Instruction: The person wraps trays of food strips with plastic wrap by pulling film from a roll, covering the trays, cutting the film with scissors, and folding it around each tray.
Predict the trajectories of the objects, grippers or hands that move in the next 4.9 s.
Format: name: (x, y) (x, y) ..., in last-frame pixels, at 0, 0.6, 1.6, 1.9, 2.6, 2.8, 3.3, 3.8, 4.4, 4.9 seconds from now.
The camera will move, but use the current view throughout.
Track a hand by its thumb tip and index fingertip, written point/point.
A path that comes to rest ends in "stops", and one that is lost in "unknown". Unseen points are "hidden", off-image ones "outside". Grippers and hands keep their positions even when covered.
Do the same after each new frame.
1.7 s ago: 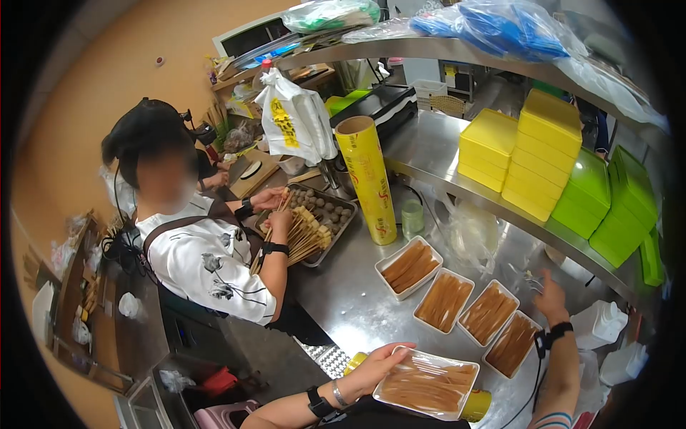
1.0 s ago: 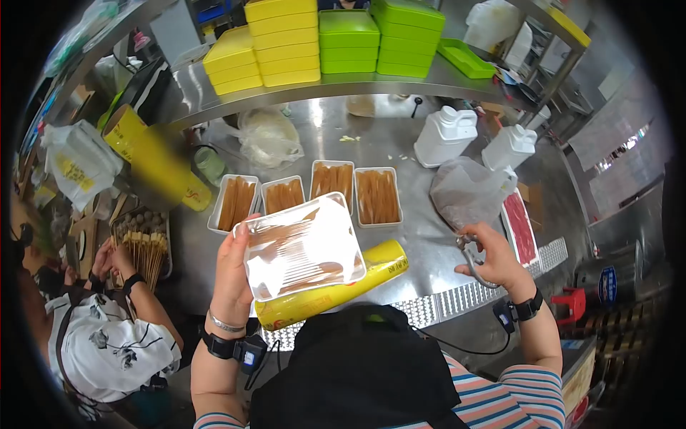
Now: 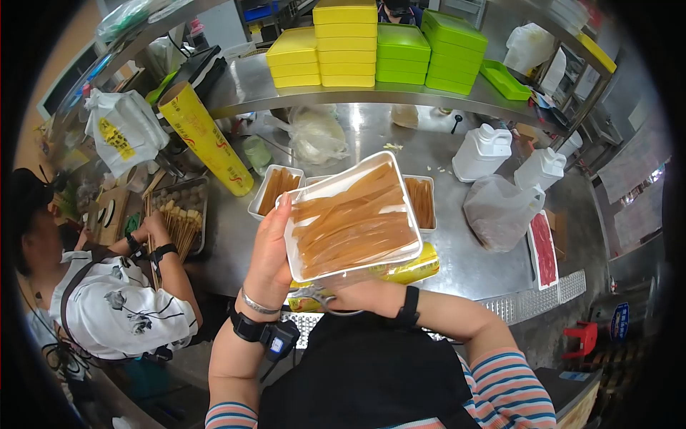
white tray of brown strips: (352, 218) (313, 226) (307, 252) (341, 318) (356, 322) (349, 300) (356, 277) (360, 250) (380, 222) (373, 223)
scissors: (311, 293) (472, 259) (475, 264) stops
left hand: (285, 194)/(307, 193) (255, 208)/(278, 205) (248, 220)/(262, 212) (291, 262)/(302, 262) (319, 262)/(328, 264) (305, 253)/(315, 254) (315, 242)/(325, 240) (300, 224)/(327, 208) (332, 253)/(333, 238) (325, 244)/(330, 238)
right hand: (328, 297)/(315, 273) (475, 271)/(484, 258) (407, 253)/(403, 248) (387, 265)/(379, 260) (337, 253)/(336, 246) (372, 215)/(360, 218) (387, 235)/(390, 241) (400, 215)/(402, 236) (411, 192)/(404, 208) (413, 193)/(406, 208)

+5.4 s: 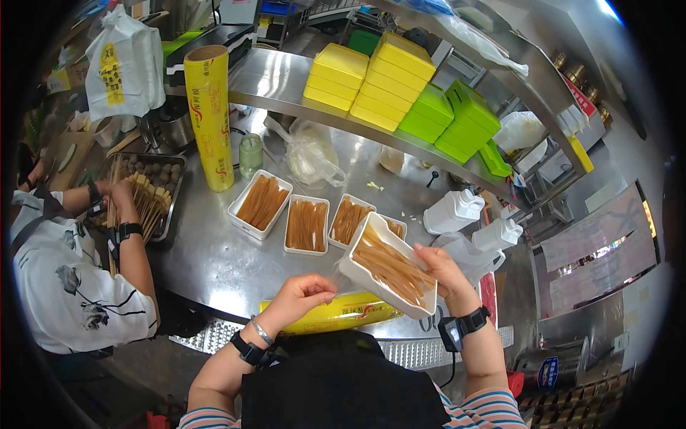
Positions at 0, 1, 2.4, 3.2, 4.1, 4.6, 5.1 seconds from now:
white tray of brown strips: (391, 266) (379, 352) (461, 329) (469, 312) stops
white tray of brown strips: (394, 228) (394, 228) (394, 228) (394, 228) (412, 255) (380, 270) (326, 283)
scissors: (429, 321) (429, 321) (429, 321) (436, 294) stops
yellow plastic wrap roll: (332, 313) (332, 313) (332, 313) (332, 313) (332, 313) (337, 325) (338, 328)
left hand: (327, 289)/(331, 282) (354, 310)/(359, 315) (230, 311)/(233, 311) (223, 386)/(226, 389) (239, 310)/(247, 316) (273, 297)/(278, 303) (275, 294)/(280, 304)
right hand: (417, 244)/(407, 257) (390, 308)/(377, 312) (473, 340)/(465, 338) (439, 302)/(438, 300) (426, 274)/(424, 267) (409, 269)/(403, 261) (357, 272)/(352, 265)

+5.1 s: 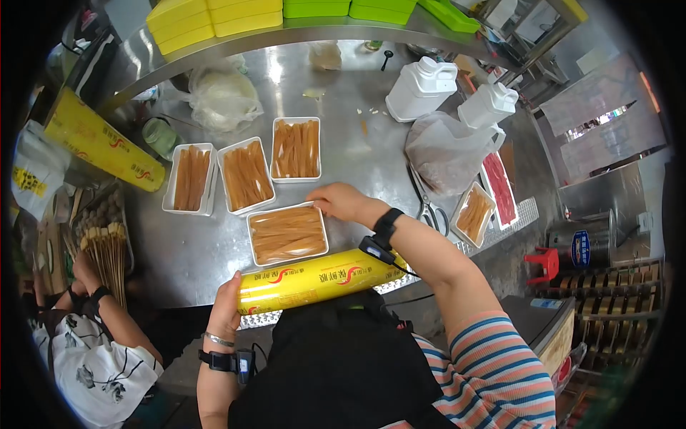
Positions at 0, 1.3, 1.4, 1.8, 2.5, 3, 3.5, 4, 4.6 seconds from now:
white tray of brown strips: (287, 234) (287, 233) (287, 233) (287, 233) (287, 233) (298, 233) stops
left hand: (238, 271)/(252, 276) (233, 276)/(249, 280) (233, 275)/(249, 281) (234, 275)/(248, 278) (229, 278)/(237, 279) (260, 232)/(253, 217) (337, 279)/(332, 269) (282, 294)/(278, 285) (274, 319)/(270, 313)
right hand: (319, 205)/(312, 199) (379, 278)/(384, 263) (376, 275)/(380, 264) (374, 269)/(375, 268) (373, 278)/(375, 274) (374, 279)/(378, 277) (383, 287)/(386, 285) (389, 296)/(397, 295) (396, 282)/(398, 280)

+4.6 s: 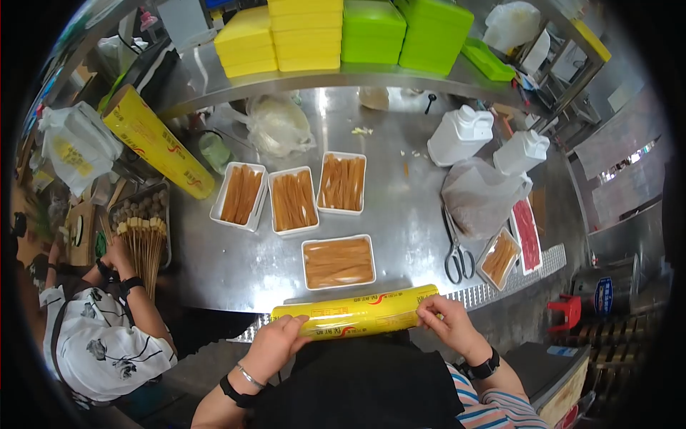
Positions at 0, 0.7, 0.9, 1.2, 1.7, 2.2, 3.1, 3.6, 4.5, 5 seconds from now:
white tray of brown strips: (339, 262) (339, 262) (339, 262) (339, 262) (339, 262) (339, 262) (340, 268) (340, 263) (343, 289) (364, 315)
yellow plastic wrap roll: (356, 313) (344, 309) (341, 310) (342, 300) (352, 299) stops
left hand: (303, 331)/(300, 325) (283, 341)/(276, 338) (276, 332)/(269, 330) (268, 282)/(262, 283) (307, 238)/(295, 245) (300, 227)/(295, 235) (306, 252)/(310, 259) (307, 243)/(310, 252) (313, 297)/(321, 285) (318, 245)/(321, 239)
right hand: (420, 312)/(421, 311) (434, 313)/(436, 311) (441, 305)/(441, 304) (428, 268)/(430, 263) (363, 219)/(368, 217) (365, 215)/(368, 216) (364, 236)/(360, 239) (360, 229)/(357, 235) (381, 240)/(369, 255) (402, 262)/(398, 289)

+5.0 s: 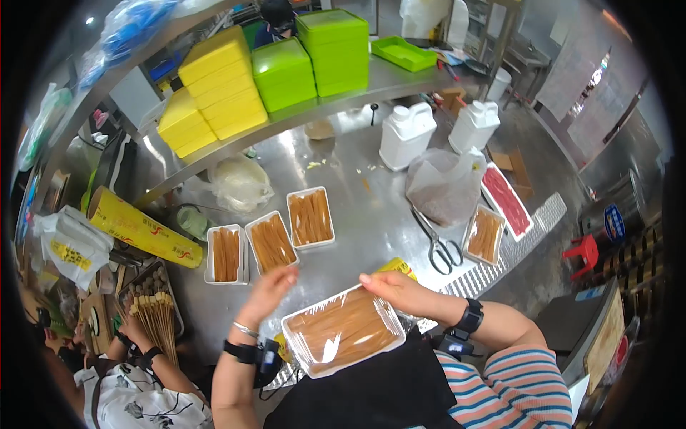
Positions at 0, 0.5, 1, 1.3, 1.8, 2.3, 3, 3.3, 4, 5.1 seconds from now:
white tray of brown strips: (343, 330) (358, 334) (364, 337) (362, 341) (361, 344) (359, 347) (355, 351) (353, 359) (335, 347) (339, 344)
left hand: (297, 281)/(301, 274) (342, 304)/(352, 291) (340, 308)/(351, 293) (337, 313)/(347, 297) (335, 316)/(345, 299) (339, 320)/(350, 303) (350, 320)/(360, 294) (350, 316)/(355, 290) (286, 343)/(279, 338) (281, 338)/(297, 336)
right hand: (361, 275)/(372, 299) (385, 279)/(375, 285) (405, 270)/(405, 266) (400, 259)/(390, 268) (412, 265)/(405, 271) (354, 289)/(350, 295) (352, 309)/(340, 314) (347, 302)/(353, 301) (346, 298)/(350, 302) (344, 304)/(347, 301)

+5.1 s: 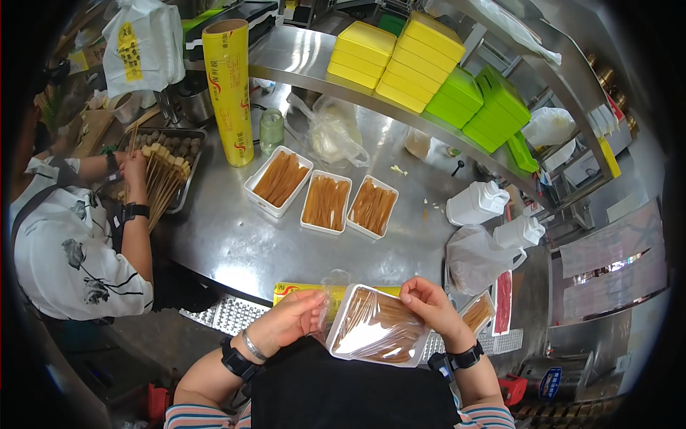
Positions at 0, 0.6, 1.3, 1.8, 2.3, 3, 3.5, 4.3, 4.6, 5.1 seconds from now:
left hand: (318, 291)/(332, 298) (309, 277)/(332, 286) (319, 265)/(317, 255) (328, 271)/(334, 268) (310, 251)/(310, 256) (322, 285)/(330, 263) (314, 291)/(315, 279) (345, 265)/(344, 277) (384, 288)/(379, 301) (335, 269)/(341, 256)

